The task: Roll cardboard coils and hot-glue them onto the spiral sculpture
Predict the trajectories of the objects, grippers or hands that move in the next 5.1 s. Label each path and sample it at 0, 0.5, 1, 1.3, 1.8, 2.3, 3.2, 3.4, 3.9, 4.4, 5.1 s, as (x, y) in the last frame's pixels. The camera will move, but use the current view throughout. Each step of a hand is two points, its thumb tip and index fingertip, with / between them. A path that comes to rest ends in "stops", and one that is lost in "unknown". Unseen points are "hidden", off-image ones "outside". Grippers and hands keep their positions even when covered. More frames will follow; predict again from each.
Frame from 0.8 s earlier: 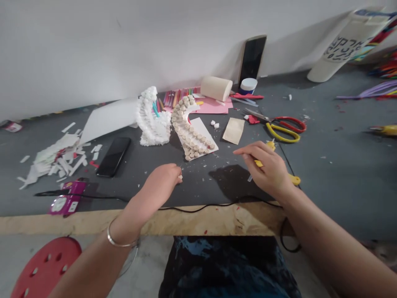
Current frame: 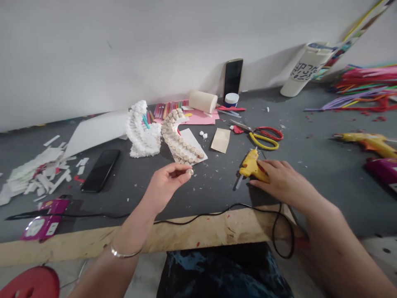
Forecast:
small beige paper coil: (191, 172) (194, 164) (194, 163) (195, 163) (194, 163) (195, 164) (194, 164) (195, 165) (196, 166) (195, 165) (178, 155)
yellow hot glue gun: (253, 167) (256, 154) (225, 180) (225, 180) (225, 180) (225, 182) (224, 182) (224, 182) (227, 182) (226, 183) (229, 175)
left hand: (191, 174)/(191, 169) (193, 164)/(196, 163) (194, 161)/(195, 162) (195, 161)/(196, 162) (194, 162)/(195, 161) (195, 163)/(196, 162) (194, 162)/(194, 163) (195, 163)/(195, 163) (195, 164)/(196, 165) (194, 163)/(194, 164) (177, 155)/(177, 154)
right hand: (250, 178)/(256, 167) (245, 163)/(240, 168) (215, 184)/(229, 191) (216, 183)/(227, 190) (215, 184)/(227, 191) (215, 185)/(228, 192) (215, 186)/(229, 192) (215, 186)/(228, 193) (218, 185)/(229, 192) (217, 186)/(229, 193) (221, 179)/(231, 186)

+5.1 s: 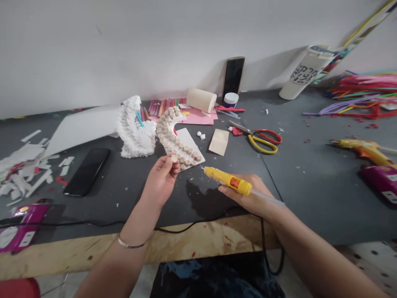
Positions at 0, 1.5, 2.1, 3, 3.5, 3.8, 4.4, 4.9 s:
yellow hot glue gun: (229, 181) (237, 171) (233, 180) stops
left hand: (174, 158)/(174, 157) (164, 157)/(163, 148) (165, 154)/(163, 148) (166, 154)/(169, 155) (166, 155)/(168, 155) (163, 155)/(167, 153) (167, 154)/(169, 155) (156, 150)/(156, 158)
right hand: (220, 185)/(230, 193) (230, 181)/(241, 174) (231, 166)/(220, 164) (204, 151)/(194, 153) (200, 152)/(191, 153) (200, 151)/(191, 153) (201, 151)/(192, 154) (220, 150)/(211, 148)

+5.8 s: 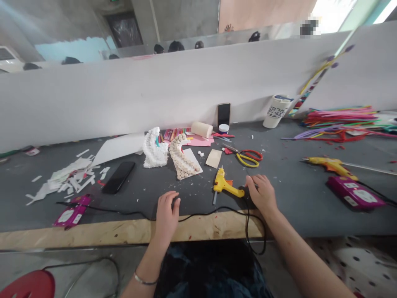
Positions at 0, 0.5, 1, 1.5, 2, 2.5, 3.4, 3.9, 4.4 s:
yellow hot glue gun: (225, 185) (225, 185) (225, 185) (225, 185) (225, 185) (225, 185) (223, 181) (229, 184) (243, 175)
beige paper strip: (214, 158) (214, 158) (214, 158) (214, 158) (214, 158) (211, 157) (196, 191) (174, 195) (192, 197)
left hand: (177, 198)/(178, 194) (176, 198)/(179, 204) (176, 203)/(178, 213) (177, 203)/(181, 208) (178, 205)/(182, 212) (183, 204)/(186, 213) (191, 195)/(190, 199) (169, 190)/(168, 197) (192, 197)/(187, 203)
right hand: (247, 178)/(248, 189) (248, 176)/(246, 177) (248, 176)/(247, 184) (242, 173)/(241, 179) (205, 131)/(206, 127) (212, 153)/(213, 151) (222, 192)/(223, 182) (235, 187)/(234, 182) (236, 190)/(237, 178)

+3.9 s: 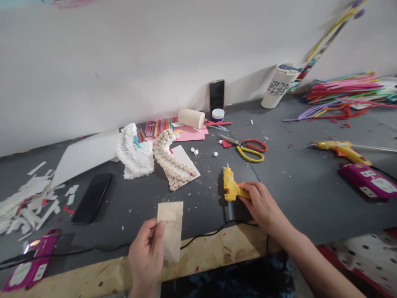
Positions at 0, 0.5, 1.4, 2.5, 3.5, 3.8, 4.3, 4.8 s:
yellow hot glue gun: (232, 187) (252, 180) (255, 186) stops
beige paper strip: (170, 230) (195, 229) (203, 214) (202, 212) (202, 213) (203, 211) (203, 218) (203, 218)
left hand: (161, 222)/(161, 227) (195, 228)/(189, 232) (190, 222)/(190, 226) (186, 217)/(186, 223) (187, 217)/(185, 221) (188, 215)/(189, 218) (187, 230)/(189, 235) (186, 225)/(184, 233)
right hand: (243, 195)/(240, 188) (249, 204)/(247, 188) (219, 215)/(216, 219) (219, 208)/(222, 212) (219, 208)/(223, 212) (220, 206)/(219, 209) (224, 220)/(223, 224) (222, 216)/(225, 220)

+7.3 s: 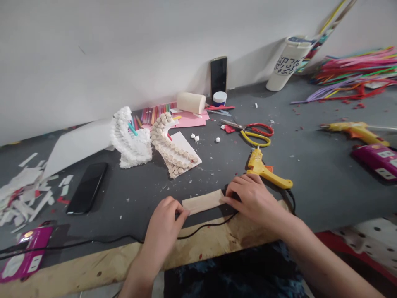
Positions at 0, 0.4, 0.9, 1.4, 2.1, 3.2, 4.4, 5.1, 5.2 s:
left hand: (186, 209)/(181, 219) (185, 207)/(182, 215) (186, 207)/(182, 216) (185, 206)/(182, 216) (186, 205)/(181, 216) (165, 171)/(169, 168) (166, 169)/(170, 165) stops
right hand: (226, 195)/(233, 199) (267, 181)/(265, 177) (212, 203)/(210, 194) (224, 210)/(220, 203) (223, 197)/(227, 203) (204, 163)/(199, 162) (253, 165)/(250, 154) (270, 179)/(270, 171) (269, 177)/(268, 168)

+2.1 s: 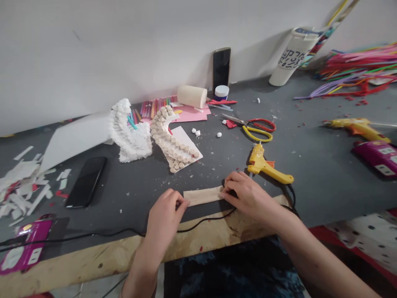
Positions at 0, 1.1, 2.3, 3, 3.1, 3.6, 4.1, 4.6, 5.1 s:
left hand: (186, 199)/(181, 210) (164, 166)/(168, 163) (166, 164)/(170, 160) (168, 164)/(170, 160) (167, 164)/(168, 158) (185, 194)/(185, 192) (192, 204)/(190, 211) (191, 203)/(184, 211) (190, 205)/(195, 208)
right hand: (223, 191)/(227, 197) (204, 158)/(199, 157) (254, 159)/(251, 149) (270, 174)/(270, 166) (269, 172)/(268, 163) (224, 207)/(219, 201) (224, 196)/(225, 200) (224, 195)/(232, 199) (226, 196)/(224, 200)

